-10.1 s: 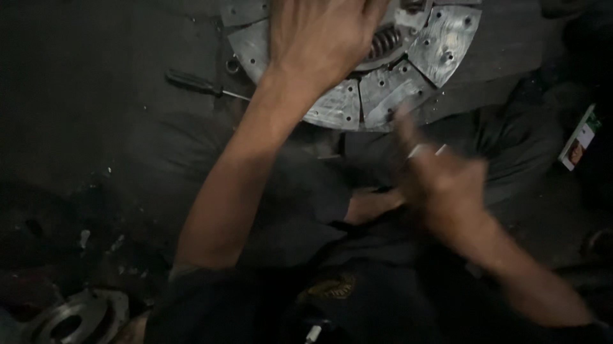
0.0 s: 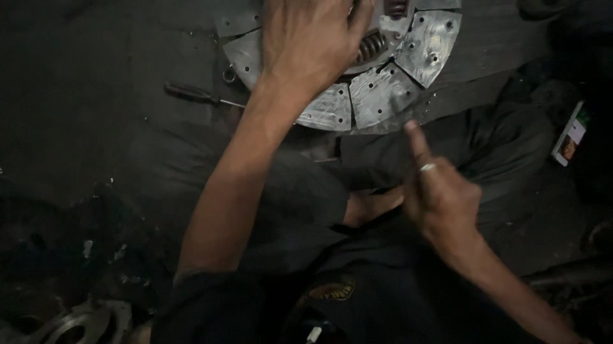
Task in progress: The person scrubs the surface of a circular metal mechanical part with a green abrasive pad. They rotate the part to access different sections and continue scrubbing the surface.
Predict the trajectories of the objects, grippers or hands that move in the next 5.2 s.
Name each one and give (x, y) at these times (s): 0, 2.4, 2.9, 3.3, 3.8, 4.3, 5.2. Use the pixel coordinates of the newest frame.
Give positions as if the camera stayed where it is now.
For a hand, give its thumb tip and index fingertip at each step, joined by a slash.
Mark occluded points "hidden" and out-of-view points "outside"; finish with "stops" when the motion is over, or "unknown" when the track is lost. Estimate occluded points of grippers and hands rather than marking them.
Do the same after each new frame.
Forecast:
round metal clutch disc with springs: hidden (336, 35) (338, 31) (340, 28) (322, 16) (324, 25) (329, 25)
green utility knife: (410, 158) (378, 163) (378, 161) (417, 156) (425, 144) (390, 152) (411, 137)
right hand: (412, 172)/(412, 126) (381, 191)/(378, 140) (381, 185)/(379, 132) (416, 167)/(418, 127) (420, 160)/(424, 118) (400, 164)/(391, 120) (403, 157)/(407, 106)

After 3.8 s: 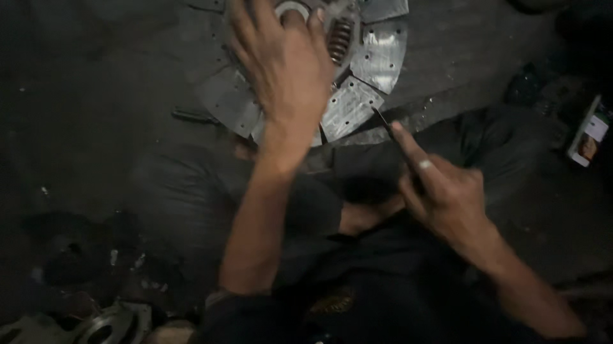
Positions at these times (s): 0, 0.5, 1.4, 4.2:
green utility knife: (404, 153) (374, 162) (392, 147) hidden
left hand: (320, 11)/(295, 14) (325, 17)/(300, 8) (322, 20)/(301, 2) (321, 15)/(301, 3)
right hand: (404, 169)/(398, 128) (387, 173)/(371, 132) (389, 166)/(383, 118) (393, 183)/(392, 136)

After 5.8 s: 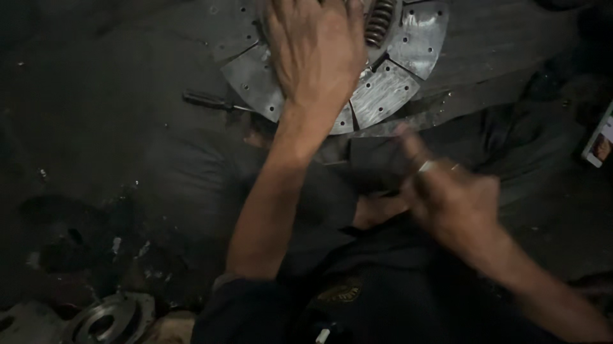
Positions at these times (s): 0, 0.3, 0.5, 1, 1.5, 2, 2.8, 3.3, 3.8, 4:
round metal clutch disc with springs: hidden (333, 40) (333, 40) (333, 40) (333, 40) (325, 44) (316, 49) (322, 39) (306, 48) (303, 52)
green utility knife: hidden (418, 175) (421, 183) (407, 204) (396, 242) (410, 236) (413, 226) (419, 183) (438, 128) (441, 122)
right hand: (401, 180)/(392, 129) (426, 191)/(422, 149) (428, 202)/(428, 151) (409, 216)/(415, 177) (392, 238)/(404, 190) (403, 229)/(416, 183) (407, 217)/(421, 175) (414, 186)/(418, 156) (431, 151)/(428, 107) (433, 156)/(424, 108)

